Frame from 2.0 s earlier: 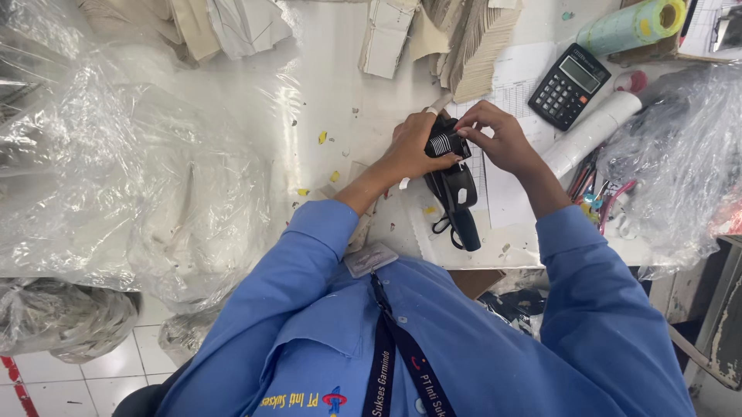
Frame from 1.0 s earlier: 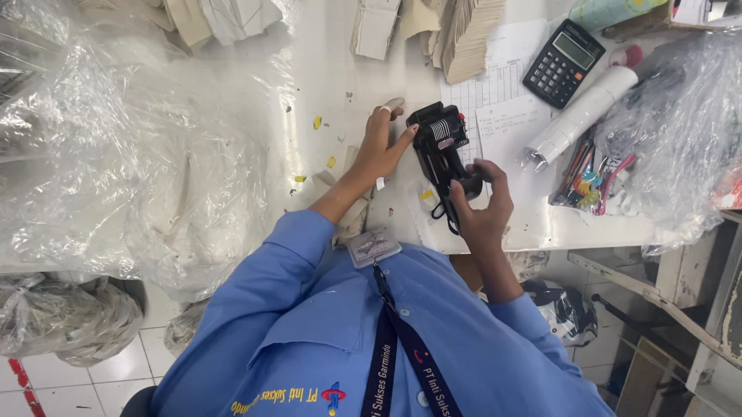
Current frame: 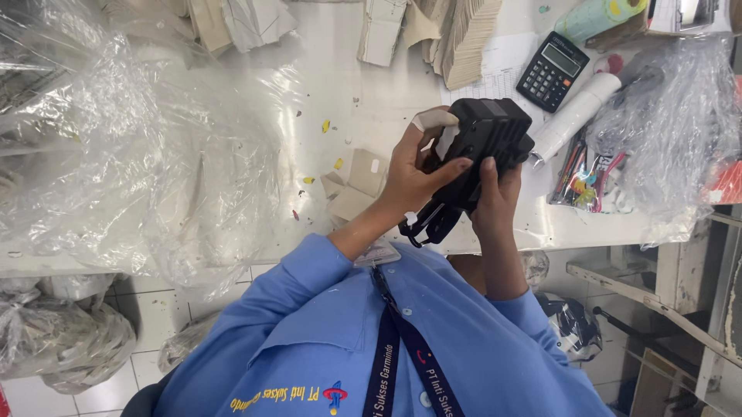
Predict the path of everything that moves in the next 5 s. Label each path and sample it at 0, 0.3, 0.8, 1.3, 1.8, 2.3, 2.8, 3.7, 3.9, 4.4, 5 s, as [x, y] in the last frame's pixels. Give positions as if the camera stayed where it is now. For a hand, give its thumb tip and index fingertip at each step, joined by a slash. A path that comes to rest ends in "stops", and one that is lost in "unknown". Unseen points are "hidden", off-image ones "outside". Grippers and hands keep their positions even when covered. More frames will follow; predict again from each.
black label gun: [478, 156] [477, 161] [489, 167] [486, 161] [560, 127] [461, 115] [450, 120] stops
white strip of label backing paper: hidden hidden [419, 175] [413, 238] [403, 223] [387, 232] [390, 253] [529, 359] [538, 341] [520, 345] hidden
wrapped stack of white label rolls: [576, 116] [576, 116] [576, 116] [576, 116] [576, 116] [576, 116] [576, 116] [576, 116] [576, 116] [576, 116] [633, 219]
left hand: [469, 165]/[452, 124] [474, 172]/[454, 131] [445, 198]/[383, 152] [441, 169]/[441, 156] [369, 245]/[357, 248] [376, 230]/[361, 238] [371, 222]/[360, 230] [530, 355]/[547, 344] [423, 334]/[422, 298] [412, 300]/[399, 274] [581, 264]/[584, 171]
right hand: [488, 167]/[504, 143] [492, 174]/[500, 149] [522, 157]/[501, 148] [517, 151]/[498, 146] [604, 131]/[569, 112] [487, 119]/[482, 128] [482, 160]/[489, 156] [476, 331]/[471, 311] [537, 351]/[545, 347] [572, 213]/[577, 210] [663, 215]/outside

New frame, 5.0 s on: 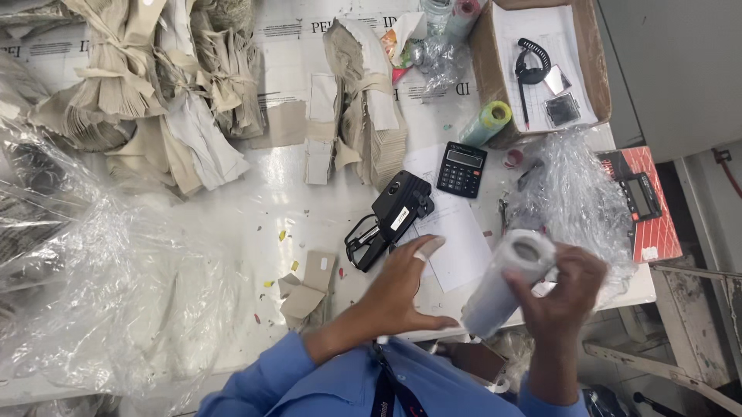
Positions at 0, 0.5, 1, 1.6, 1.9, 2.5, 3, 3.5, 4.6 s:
wrapped stack of white label rolls: [508, 281] [413, 303] [384, 302] [522, 181] [517, 181] [519, 192] stops
single white label roll: hidden hidden [425, 269] [586, 155] [573, 155] [414, 281] [388, 313] [355, 329] [362, 315]
left hand: [451, 326]/[440, 247] [388, 354]/[402, 292] [377, 349]/[369, 290] unknown
right hand: [511, 275]/[568, 258] [435, 329]/[446, 322] [396, 346]/[418, 261] [528, 168]/[589, 167] [510, 169]/[576, 166] [406, 329]/[416, 287] [393, 337]/[405, 316] [367, 386]/[371, 339] [365, 343]/[360, 311]

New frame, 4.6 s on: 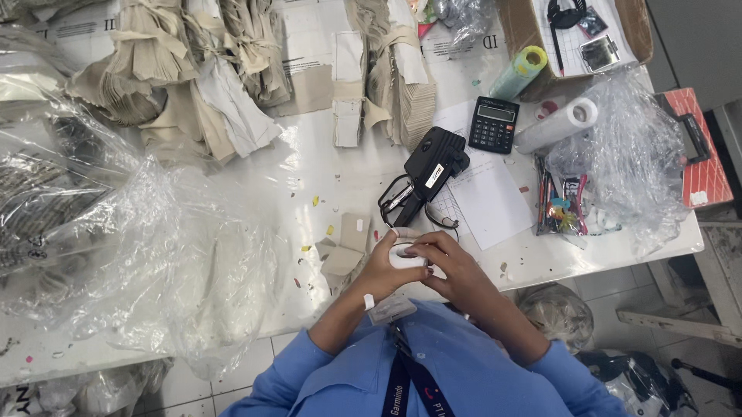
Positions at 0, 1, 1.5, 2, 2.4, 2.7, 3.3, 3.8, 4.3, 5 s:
black label gun: [427, 171] [421, 193] [409, 216] [385, 186] [347, 195] [355, 192] [364, 202] [361, 209] [344, 218] [399, 253]
single white label roll: [407, 257] [443, 207] [435, 220] [400, 219] [485, 149] [448, 150] [445, 198] [413, 222] [397, 239] hidden
left hand: [425, 278]/[410, 245] [406, 194]/[387, 163] [383, 217]/[363, 213] [377, 243]/[358, 210] [327, 229]/[325, 203] [333, 227]/[338, 191] [337, 226]/[365, 203] [339, 240]/[348, 202] [319, 234]/[330, 216] [359, 276]/[359, 256]
right hand: [412, 283]/[406, 250] [442, 223]/[436, 214] [439, 236]/[433, 225] [407, 241]/[403, 224] [495, 176]/[470, 162] [467, 180]/[428, 143] [463, 223]/[434, 187] [423, 243]/[424, 232] [408, 261]/[405, 231] [425, 281]/[412, 237]

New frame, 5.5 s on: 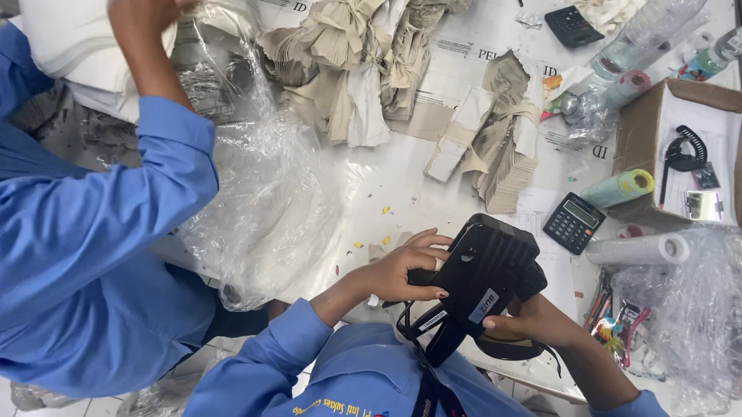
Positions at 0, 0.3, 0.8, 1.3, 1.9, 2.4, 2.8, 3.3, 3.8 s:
black label gun: [483, 281] [491, 276] [449, 275] [449, 223] [452, 243] [475, 255] [518, 257] [574, 276] [595, 241]
left hand: [444, 301]/[452, 290] [383, 240]/[382, 204] [419, 192]/[411, 167] [427, 210]/[429, 208] [428, 230]/[431, 219] [416, 208]/[454, 214] [376, 186]/[407, 190] [372, 232]/[442, 252] [429, 301]/[431, 310]
right hand: [485, 325]/[480, 278] [486, 313]/[488, 280] [453, 311]/[452, 269] [470, 266]/[502, 215] [512, 276]/[495, 250] [541, 314]/[466, 267] [616, 322]/[532, 271] [647, 289]/[545, 252] [639, 309]/[531, 315]

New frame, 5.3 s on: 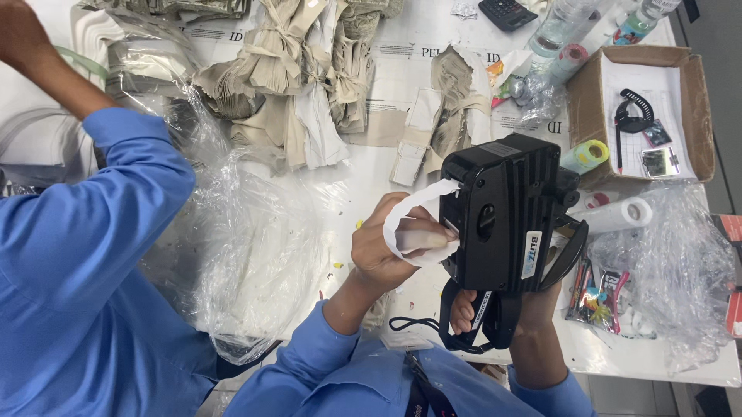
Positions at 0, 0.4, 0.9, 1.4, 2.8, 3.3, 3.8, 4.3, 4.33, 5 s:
black label gun: [504, 226] [509, 228] [512, 232] [507, 226] [519, 202] [516, 212] [519, 213] [401, 299] [406, 303] [416, 331]
single white label roll: hidden hidden hidden hidden hidden hidden hidden [442, 323] [442, 326] [445, 349]
left hand: [437, 254]/[442, 241] [453, 247]/[444, 242] [450, 245]/[441, 241] [454, 240]/[448, 230] [466, 269]/[438, 215] [457, 280]/[436, 236] [434, 267]/[417, 267] [339, 223]/[393, 212] [334, 224]/[394, 213] [328, 230]/[399, 222]
right hand: [558, 265]/[467, 302] [560, 267]/[464, 301] [564, 267]/[462, 303] [558, 264]/[469, 304] [561, 259]/[471, 265] [550, 273]/[459, 279] [549, 273]/[459, 275] [420, 338]/[422, 326] [421, 343]/[424, 331] [438, 363]/[449, 352]

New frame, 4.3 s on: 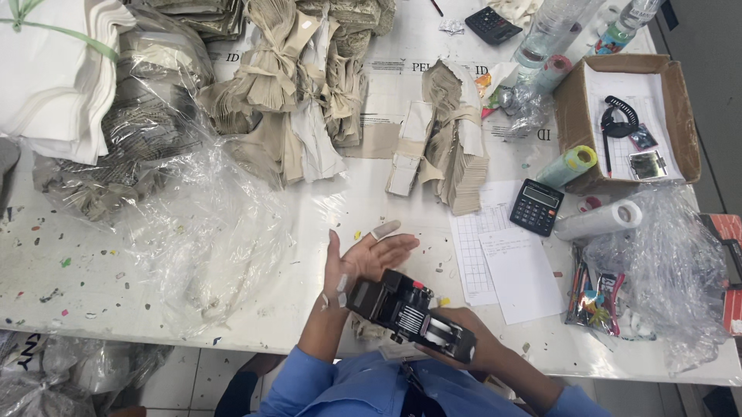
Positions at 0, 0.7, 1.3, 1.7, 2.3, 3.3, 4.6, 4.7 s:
black label gun: [406, 310] [416, 339] [421, 337] [426, 331] [427, 333] [435, 333] [440, 328] [434, 318]
single white label roll: [442, 331] [446, 355] [448, 353] [462, 353] [463, 355] [463, 350] hidden hidden
left hand: [332, 234]/[390, 221] [326, 240]/[396, 231] [318, 243]/[387, 222] [347, 254]/[421, 244] [350, 244]/[416, 235] [323, 237]/[394, 214] [355, 223]/[423, 216] [354, 223]/[422, 216]
right hand: [422, 350]/[425, 338] [440, 370]/[450, 358] [447, 371]/[436, 362] [438, 365]/[441, 348] [443, 369]/[443, 352] [452, 368]/[450, 356] [469, 334]/[461, 337] [464, 338]/[461, 335]

